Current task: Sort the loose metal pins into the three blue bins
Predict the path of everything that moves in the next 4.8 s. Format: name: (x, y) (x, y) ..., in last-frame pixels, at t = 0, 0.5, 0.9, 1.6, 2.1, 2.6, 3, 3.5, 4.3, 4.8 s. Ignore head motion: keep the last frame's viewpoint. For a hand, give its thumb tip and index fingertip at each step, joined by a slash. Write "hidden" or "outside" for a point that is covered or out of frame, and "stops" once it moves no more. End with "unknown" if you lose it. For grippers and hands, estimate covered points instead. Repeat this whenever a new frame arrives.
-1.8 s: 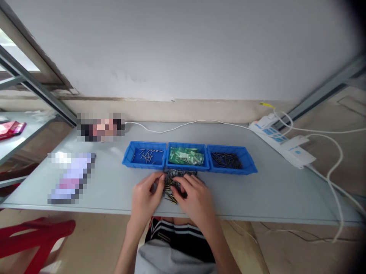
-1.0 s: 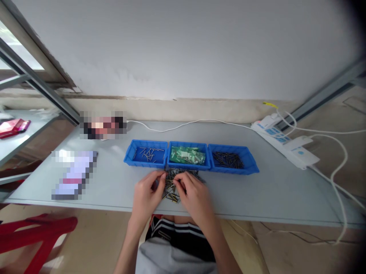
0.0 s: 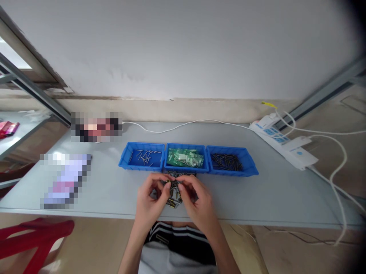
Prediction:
silver metal pin: hidden hidden hidden hidden hidden (188, 178) (175, 183) (167, 181) (168, 183) (171, 185)
left hand: (168, 182)/(166, 182) (175, 186)/(174, 185) (172, 185)/(172, 185) (169, 181)/(171, 180) (163, 178)/(166, 182) (164, 178)/(168, 183) (173, 184)/(176, 181) (166, 182)/(169, 181) (168, 184)/(174, 182) (171, 186)/(175, 184)
right hand: (181, 185)/(176, 182) (181, 187)/(177, 182) (180, 187)/(175, 183) (201, 177)/(200, 175) (197, 181)/(193, 180) (191, 179)/(191, 182) (179, 185)/(177, 187) (181, 186)/(177, 184) (182, 186)/(178, 186) (178, 194)/(173, 189)

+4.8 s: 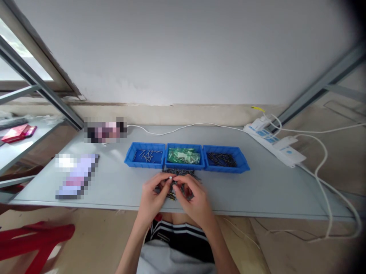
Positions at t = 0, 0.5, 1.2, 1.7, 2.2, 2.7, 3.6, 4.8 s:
silver metal pin: (171, 178) (164, 176) (166, 176) (148, 158) hidden hidden hidden hidden
dark brass screw: hidden hidden hidden hidden hidden hidden (169, 185) (180, 179)
left hand: (172, 179)/(175, 178) (166, 176)/(169, 175) (167, 177)/(170, 175) (145, 160)/(146, 155) (149, 173)/(153, 174) (155, 175)/(159, 179) (162, 181)/(168, 180) (175, 178)/(171, 182)
right hand: (177, 186)/(173, 181) (178, 183)/(173, 182) (180, 182)/(175, 183) (177, 184)/(174, 183) (168, 197)/(168, 195) (171, 191)/(169, 192) (175, 185)/(173, 188) (183, 182)/(179, 178)

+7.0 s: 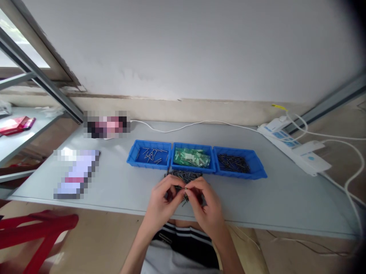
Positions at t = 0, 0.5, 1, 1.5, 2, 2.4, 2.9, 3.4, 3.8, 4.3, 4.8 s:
left hand: (183, 189)/(185, 190) (183, 187)/(184, 188) (181, 188)/(183, 188) (183, 190)/(184, 190) (180, 184)/(180, 184) (180, 182)/(181, 184) stops
right hand: (189, 189)/(186, 190) (190, 193)/(186, 187) (187, 193)/(184, 186) (188, 193)/(185, 193) (236, 174)/(234, 167) (199, 185)/(199, 188) (199, 186)/(199, 188) (198, 185)/(199, 189) (200, 184)/(200, 189) (198, 184)/(200, 188) (197, 182)/(198, 187)

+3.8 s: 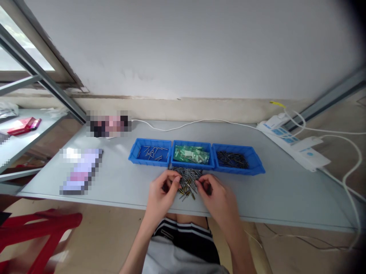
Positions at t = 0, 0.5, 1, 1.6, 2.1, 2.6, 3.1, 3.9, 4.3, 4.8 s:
silver metal pin: hidden hidden hidden hidden (197, 177) (182, 182) (181, 181) (182, 181) (166, 168) hidden
left hand: (179, 176)/(181, 180) (178, 176)/(180, 179) (178, 176)/(180, 178) (178, 176)/(180, 179) (178, 176)/(180, 180) (182, 184)/(185, 181) (179, 182)/(180, 182) (180, 183)/(180, 182) (166, 170)/(164, 170) (155, 169)/(159, 169)
right hand: (199, 180)/(200, 185) (198, 180)/(199, 184) (196, 178)/(198, 183) (197, 178)/(198, 183) (199, 177)/(200, 181) (187, 180)/(185, 184) (187, 184)/(184, 177) (186, 186)/(183, 180) (186, 186)/(182, 181) (176, 193)/(175, 190)

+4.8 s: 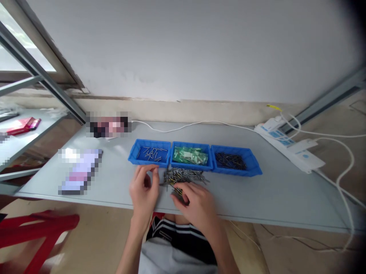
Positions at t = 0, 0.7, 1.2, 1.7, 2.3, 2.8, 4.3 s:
left hand: (154, 170)/(158, 169) (170, 180)/(174, 179) (181, 184)/(184, 185) (177, 185)/(182, 184) (179, 187)/(184, 187) (169, 179)/(172, 180) (170, 180)/(172, 185)
right hand: (175, 193)/(174, 191) (180, 186)/(179, 188) (189, 184)/(188, 185) (188, 188)/(181, 179) (184, 189)/(179, 187) (228, 164)/(224, 161) (210, 185)/(210, 189)

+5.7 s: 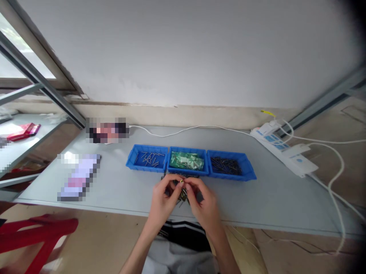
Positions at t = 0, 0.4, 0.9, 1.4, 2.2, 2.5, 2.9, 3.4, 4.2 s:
left hand: (182, 182)/(183, 182) (181, 184)/(182, 184) (175, 179)/(177, 180) (172, 179)/(174, 182) (184, 183)/(188, 181) (181, 183)/(183, 183) (179, 181)/(181, 183) (182, 183)/(181, 187) (182, 186)/(184, 186)
right hand: (188, 186)/(184, 183) (188, 186)/(184, 184) (217, 170)/(216, 168) (198, 186)/(196, 183) (194, 188)/(191, 187) (190, 185)/(189, 186) (189, 185)/(185, 183) stops

